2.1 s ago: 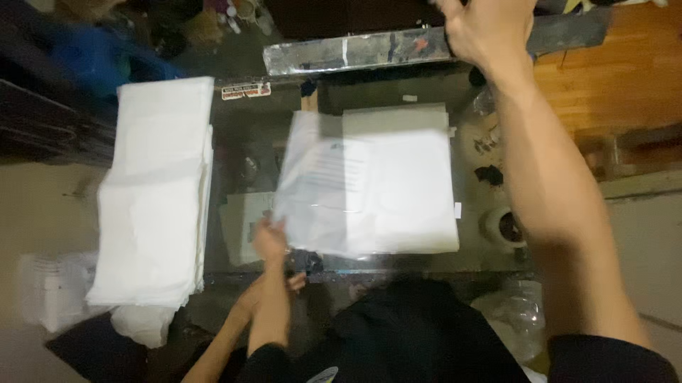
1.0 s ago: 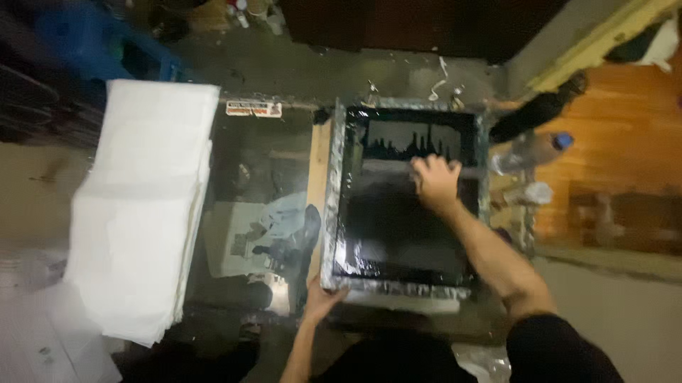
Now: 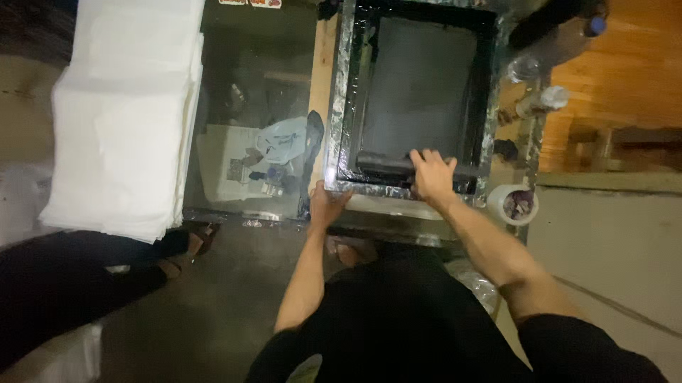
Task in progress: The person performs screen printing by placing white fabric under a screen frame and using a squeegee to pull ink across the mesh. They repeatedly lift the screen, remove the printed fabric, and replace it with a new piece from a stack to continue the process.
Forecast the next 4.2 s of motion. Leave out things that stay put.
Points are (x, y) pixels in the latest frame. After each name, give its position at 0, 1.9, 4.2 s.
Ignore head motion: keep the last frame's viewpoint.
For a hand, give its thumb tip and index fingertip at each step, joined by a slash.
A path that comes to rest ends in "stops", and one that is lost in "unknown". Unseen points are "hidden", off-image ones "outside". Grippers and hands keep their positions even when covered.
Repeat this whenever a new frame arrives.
metal screen printing frame: (416, 96) hidden (498, 24)
black squeegee: (416, 167) hidden outside
translucent white sheet: (394, 209) (278, 134) hidden
translucent white sheet: hidden (416, 139) (250, 132)
left hand: (357, 194)/(332, 190) (235, 179)/(227, 171) (264, 166)/(249, 149)

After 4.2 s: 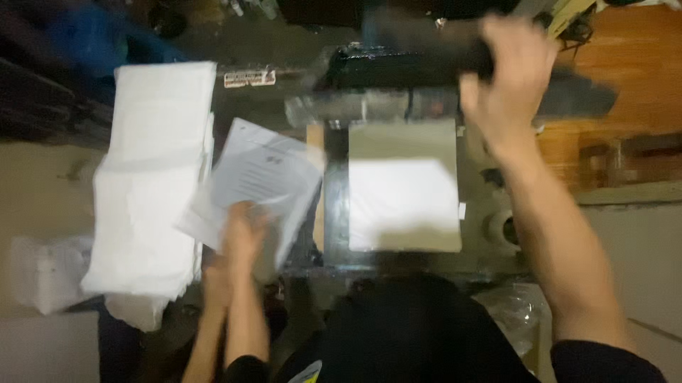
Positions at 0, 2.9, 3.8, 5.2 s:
metal screen printing frame: (437, 85) hidden outside hidden
black squeegee: (464, 45) hidden outside hidden
left hand: (269, 221)/(255, 208) (382, 131)/(365, 120) (381, 139)/(380, 126) (382, 126)/(372, 105)

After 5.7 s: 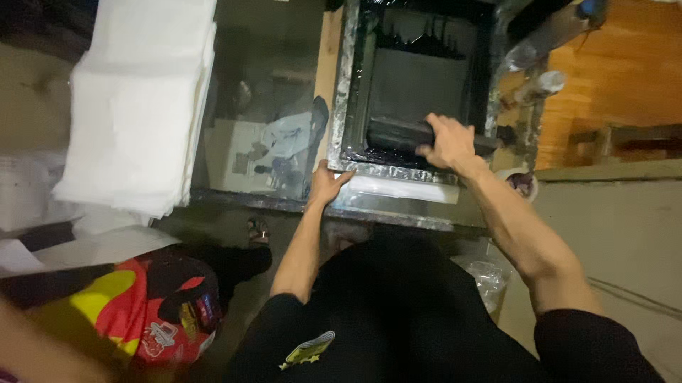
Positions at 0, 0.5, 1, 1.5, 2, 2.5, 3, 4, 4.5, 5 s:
metal screen printing frame: (418, 83) (415, 68) (431, 75) outside (457, 30) (427, 81) (416, 74) outside hidden hidden
black squeegee: (428, 138) (431, 31) (434, 132) outside (489, 55) (443, 145) (420, 122) outside hidden hidden
translucent white sheet: (403, 189) (403, 189) (403, 189) (416, 115) (301, 112) (74, 184) hidden hidden hidden hidden
translucent white sheet: hidden hidden hidden hidden (398, 183) (398, 183) (398, 183) (398, 183) (420, 103) (282, 127)
left hand: (359, 174)/(336, 170) (348, 148)/(338, 153) (327, 148)/(332, 157) (381, 152)/(373, 152) (251, 145)/(236, 130) (369, 168)/(351, 169) (357, 166)/(329, 158) (378, 149)/(367, 130) (384, 145)/(380, 144) (225, 173)/(214, 146)
right hand: (419, 155)/(423, 128) (428, 47)/(427, 27) (441, 147)/(448, 127) outside unknown

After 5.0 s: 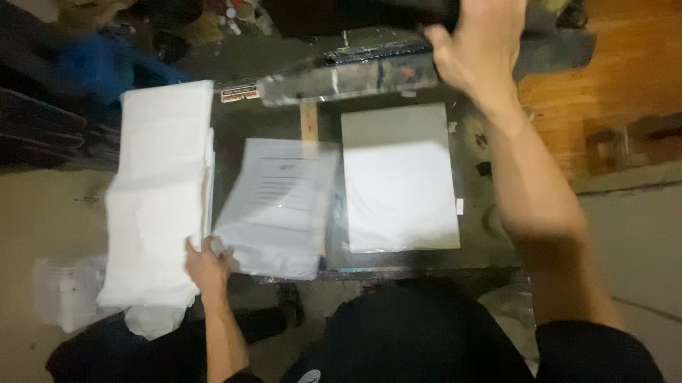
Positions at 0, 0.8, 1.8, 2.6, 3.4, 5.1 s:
metal screen printing frame: hidden (414, 45) hidden (402, 135) (386, 133) (375, 18)
black squeegee: hidden outside hidden (402, 51) (406, 174) hidden
translucent white sheet: (279, 207) (130, 317) (130, 317) (130, 317) (130, 317) hidden
translucent white sheet: (400, 178) (397, 179) (400, 177) hidden hidden (271, 178)
left hand: (236, 258)/(223, 237) (354, 208)/(343, 210) (361, 203)/(343, 195) (357, 229)/(343, 213) (349, 216)/(324, 211) (230, 237)/(215, 229)

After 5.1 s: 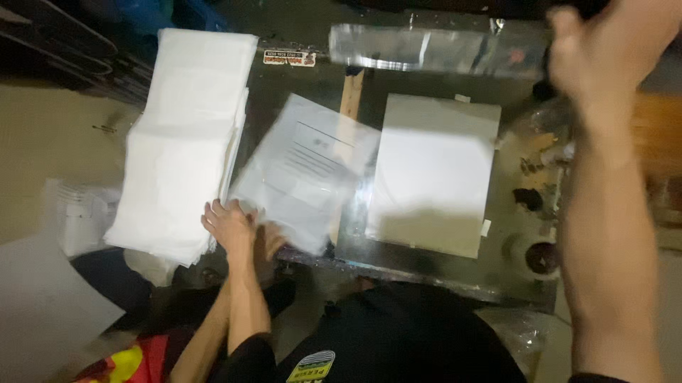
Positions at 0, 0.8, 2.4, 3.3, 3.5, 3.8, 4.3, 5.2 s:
metal screen printing frame: (469, 45) (438, 149) (501, 98) (445, 112) (465, 132) (443, 158) (440, 151) (457, 132)
black squeegee: hidden (438, 168) (542, 50) (515, 103) (490, 142) (450, 225) (446, 173) (480, 171)
translucent white sheet: (304, 172) (79, 261) hidden hidden hidden hidden hidden hidden
translucent white sheet: (434, 174) (434, 174) (326, 189) (298, 206) (292, 200) (273, 228) stops
left hand: (250, 222)/(237, 210) (372, 238)/(348, 225) (276, 211)/(262, 206) (321, 239)/(278, 236) (330, 225)/(302, 219) (328, 243)/(330, 242) (355, 228)/(359, 233) (362, 226)/(355, 215)
right hand: (563, 26)/outside (441, 172)/(437, 157) (540, 79)/(575, 47) (518, 141)/(542, 107) (503, 176)/(517, 151) (448, 230)/(450, 214) (437, 177)/(436, 164) (469, 191)/(465, 164)

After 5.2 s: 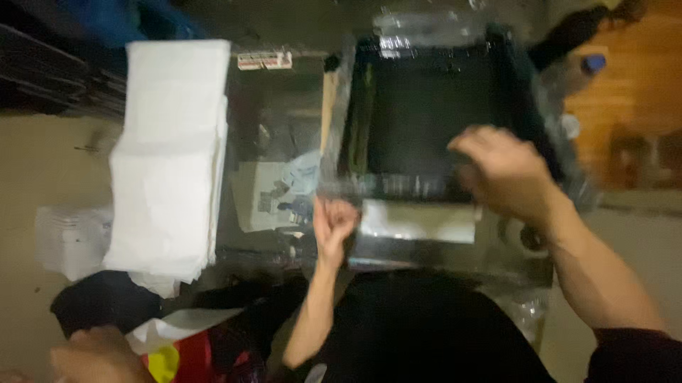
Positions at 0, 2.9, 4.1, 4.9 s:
metal screen printing frame: (442, 117) (453, 135) stops
black squeegee: (469, 157) (461, 62) stops
stack of white sheets: (165, 211) (182, 218) (168, 213) (250, 233)
left hand: (352, 226)/(344, 215) (141, 288)/(153, 287) (136, 268)/(153, 286) (214, 272)/(208, 287)
right hand: (458, 180)/(451, 152) (367, 220)/(387, 215) (160, 179)/(169, 159) (234, 203)/(242, 171)

